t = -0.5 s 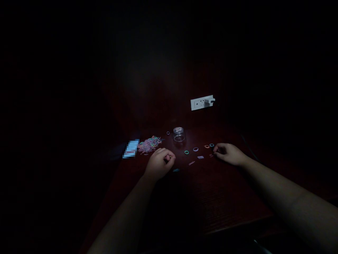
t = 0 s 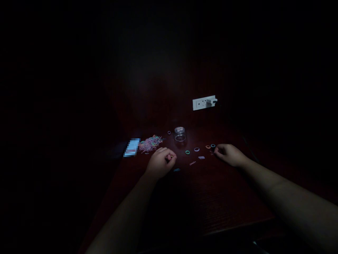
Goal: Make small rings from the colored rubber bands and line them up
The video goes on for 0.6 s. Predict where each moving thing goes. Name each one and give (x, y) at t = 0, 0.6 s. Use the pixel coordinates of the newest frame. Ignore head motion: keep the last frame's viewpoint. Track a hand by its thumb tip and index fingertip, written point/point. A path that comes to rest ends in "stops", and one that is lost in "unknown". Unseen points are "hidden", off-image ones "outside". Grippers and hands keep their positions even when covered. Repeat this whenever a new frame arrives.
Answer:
left hand: (174, 157)/(174, 159) (151, 158)/(151, 157)

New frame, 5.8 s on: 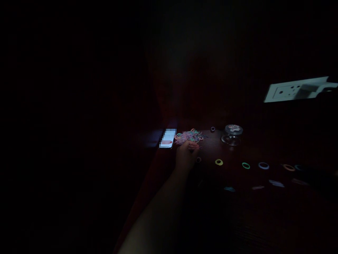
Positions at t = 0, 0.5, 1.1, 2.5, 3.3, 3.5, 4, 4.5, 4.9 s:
left hand: (198, 148)/(197, 147) (199, 148)/(197, 147) (225, 163)/(225, 159) (245, 179)/(246, 176) (248, 182)/(251, 179) (249, 183)/(252, 180) stops

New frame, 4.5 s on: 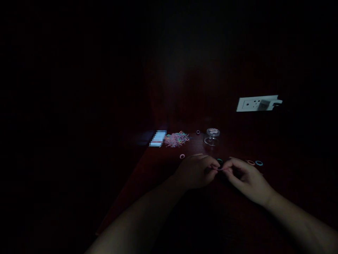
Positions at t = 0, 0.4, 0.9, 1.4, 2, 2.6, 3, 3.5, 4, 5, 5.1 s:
left hand: (216, 171)/(218, 168) (215, 171)/(218, 168) (215, 171)/(218, 169) (215, 172)/(218, 170) (216, 173)/(215, 172) (217, 174)/(216, 172) (217, 174)/(217, 172) (216, 173)/(215, 171) (215, 172)/(214, 172) (214, 174)/(215, 174) (214, 174)/(215, 175)

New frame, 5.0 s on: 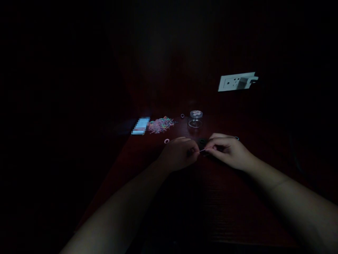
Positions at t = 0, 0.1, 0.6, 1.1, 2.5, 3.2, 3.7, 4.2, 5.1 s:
pink rubber band: (202, 150) (202, 150) (207, 148) (233, 144) (231, 147) (232, 147) (233, 148) (235, 147) (206, 155)
right hand: (207, 150)/(206, 152) (207, 150)/(207, 152) (214, 146)/(213, 147) (237, 144)/(237, 146) (233, 148)/(234, 149) (233, 148)/(236, 150) (238, 148)/(241, 148) (237, 148)/(241, 149) (210, 156)/(211, 158)

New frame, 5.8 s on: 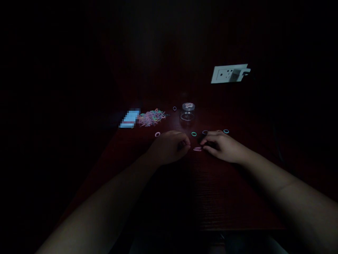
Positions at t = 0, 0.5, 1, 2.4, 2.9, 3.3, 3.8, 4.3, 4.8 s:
left hand: (188, 147)/(188, 147) (186, 147)/(187, 146) (187, 147)/(187, 147) (195, 159)/(201, 149) (191, 153)/(196, 146) (175, 135)/(177, 134) (148, 126)/(153, 123) (154, 124)/(156, 117) (152, 124)/(154, 117)
right hand: (206, 146)/(202, 145) (226, 145)/(227, 144) (223, 140)/(229, 143) (228, 135)/(226, 136) (227, 134)/(227, 137) stops

